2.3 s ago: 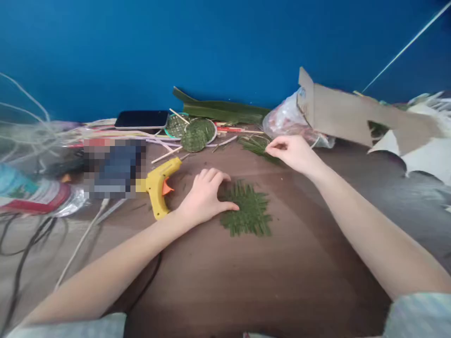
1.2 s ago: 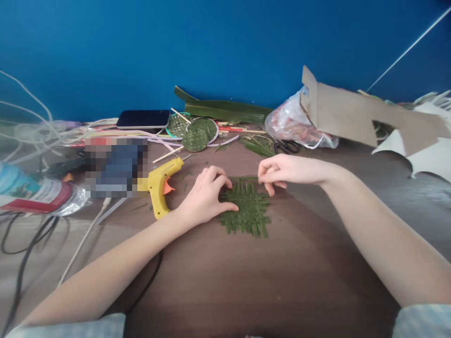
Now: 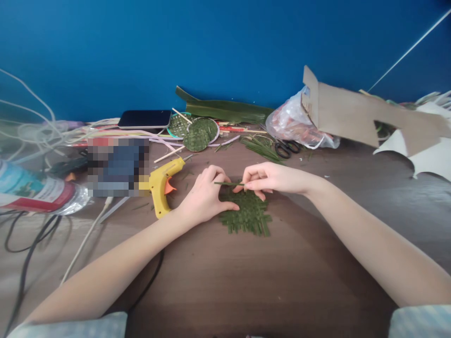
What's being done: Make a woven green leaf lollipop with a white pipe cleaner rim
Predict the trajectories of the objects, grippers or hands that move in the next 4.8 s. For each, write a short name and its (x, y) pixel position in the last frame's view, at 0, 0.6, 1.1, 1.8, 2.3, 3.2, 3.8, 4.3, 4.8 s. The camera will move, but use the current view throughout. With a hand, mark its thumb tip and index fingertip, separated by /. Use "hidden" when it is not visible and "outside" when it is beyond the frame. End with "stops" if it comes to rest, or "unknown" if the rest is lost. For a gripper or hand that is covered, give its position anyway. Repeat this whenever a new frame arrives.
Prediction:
thin green leaf strip: (230, 183) (231, 184) (233, 177) (243, 183) (242, 187) (240, 191) stops
left hand: (237, 208)/(229, 186) (235, 206)/(227, 188) (235, 206)/(227, 190) (235, 206)/(227, 189) (235, 207)/(227, 190) (237, 208)/(228, 189) (237, 208)/(228, 188) (235, 207)/(231, 193) (234, 193)/(230, 197)
right hand: (245, 188)/(248, 191) (245, 189)/(249, 191) (246, 182)/(251, 183) (257, 188)/(262, 189) (251, 190)/(258, 191) (250, 195)/(257, 193) (251, 195)/(258, 193) (250, 194)/(258, 191) (233, 186)/(235, 192)

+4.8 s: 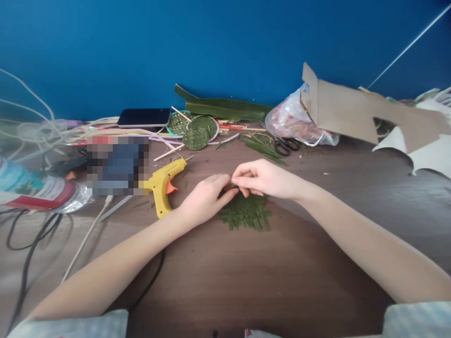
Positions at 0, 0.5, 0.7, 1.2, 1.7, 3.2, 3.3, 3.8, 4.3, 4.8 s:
left hand: (234, 190)/(229, 195) (228, 188)/(232, 194) (227, 187)/(231, 194) (226, 189)/(228, 195) (231, 193)/(232, 195) (227, 194)/(230, 193) (227, 194)/(231, 193) (228, 193)/(233, 192) (231, 194)/(240, 190) (227, 192)/(234, 190)
right hand: (232, 183)/(235, 189) (241, 183)/(235, 180) (242, 184)/(238, 183) (239, 186)/(241, 187) (239, 190)/(242, 188) (243, 186)/(248, 183) (244, 187)/(248, 183) (242, 182)/(246, 179) (238, 178)/(235, 174) (245, 177)/(242, 177)

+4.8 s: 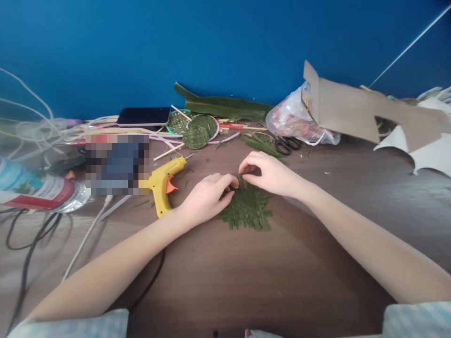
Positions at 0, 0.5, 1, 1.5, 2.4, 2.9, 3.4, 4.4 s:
left hand: (228, 192)/(234, 190) (227, 191)/(233, 189) (227, 193)/(233, 190) (227, 195)/(233, 190) (227, 194)/(233, 189) (228, 194)/(232, 190) (227, 194)/(233, 189) (228, 194)/(239, 176)
right hand: (245, 177)/(243, 176) (244, 180)/(248, 178) (246, 180)/(238, 179) (245, 182)/(241, 179) (248, 183)/(239, 177) (244, 181)/(236, 182) (244, 184)/(233, 173) (243, 179)/(241, 166)

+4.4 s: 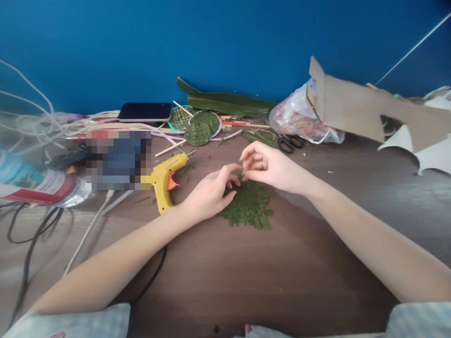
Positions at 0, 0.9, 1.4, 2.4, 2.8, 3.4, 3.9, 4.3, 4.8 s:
left hand: (230, 192)/(241, 173) (230, 192)/(238, 182) (230, 192)/(238, 182) (231, 190)/(241, 187) (234, 191)/(249, 187) (234, 190)/(244, 187) stops
right hand: (245, 176)/(244, 163) (245, 176)/(242, 170) (255, 183)/(243, 184) (253, 183)/(260, 184) (242, 174)/(247, 181) (254, 181)/(250, 179) (253, 185)/(249, 181) stops

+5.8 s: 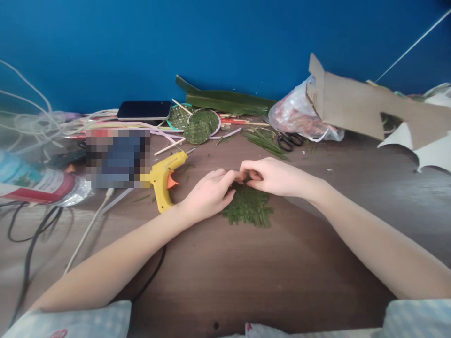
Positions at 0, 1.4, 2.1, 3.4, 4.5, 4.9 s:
left hand: (231, 189)/(239, 184) (231, 189)/(245, 176) (230, 189)/(244, 177) (228, 190)/(245, 185) (228, 190)/(246, 186) (229, 191)/(248, 188)
right hand: (254, 183)/(247, 183) (248, 184)/(248, 175) (251, 185)/(256, 183) (255, 180)/(257, 178) (254, 173)/(252, 171) (251, 170)/(246, 172)

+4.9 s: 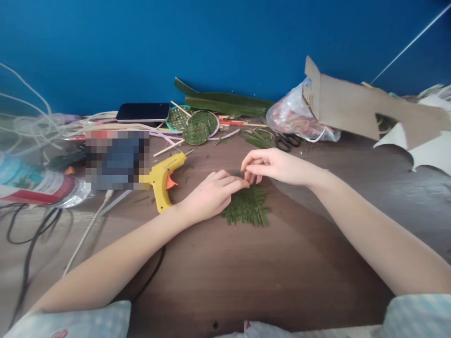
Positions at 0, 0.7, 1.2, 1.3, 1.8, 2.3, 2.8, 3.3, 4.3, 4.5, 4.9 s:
left hand: (227, 191)/(247, 188) (228, 190)/(247, 183) (228, 190)/(244, 185) (228, 190)/(243, 185) (228, 189)/(243, 186) (227, 189)/(242, 186) (228, 189)/(243, 186) (228, 190)/(243, 186) (228, 190)/(243, 186) (228, 189)/(248, 180) (227, 190)/(248, 179)
right hand: (249, 171)/(244, 173) (248, 171)/(240, 169) (256, 176)/(251, 176) (255, 179)/(251, 178) (254, 182)/(249, 178) (256, 182)/(249, 179) (263, 180)/(248, 180) (263, 177)/(244, 181) (253, 177)/(243, 172) stops

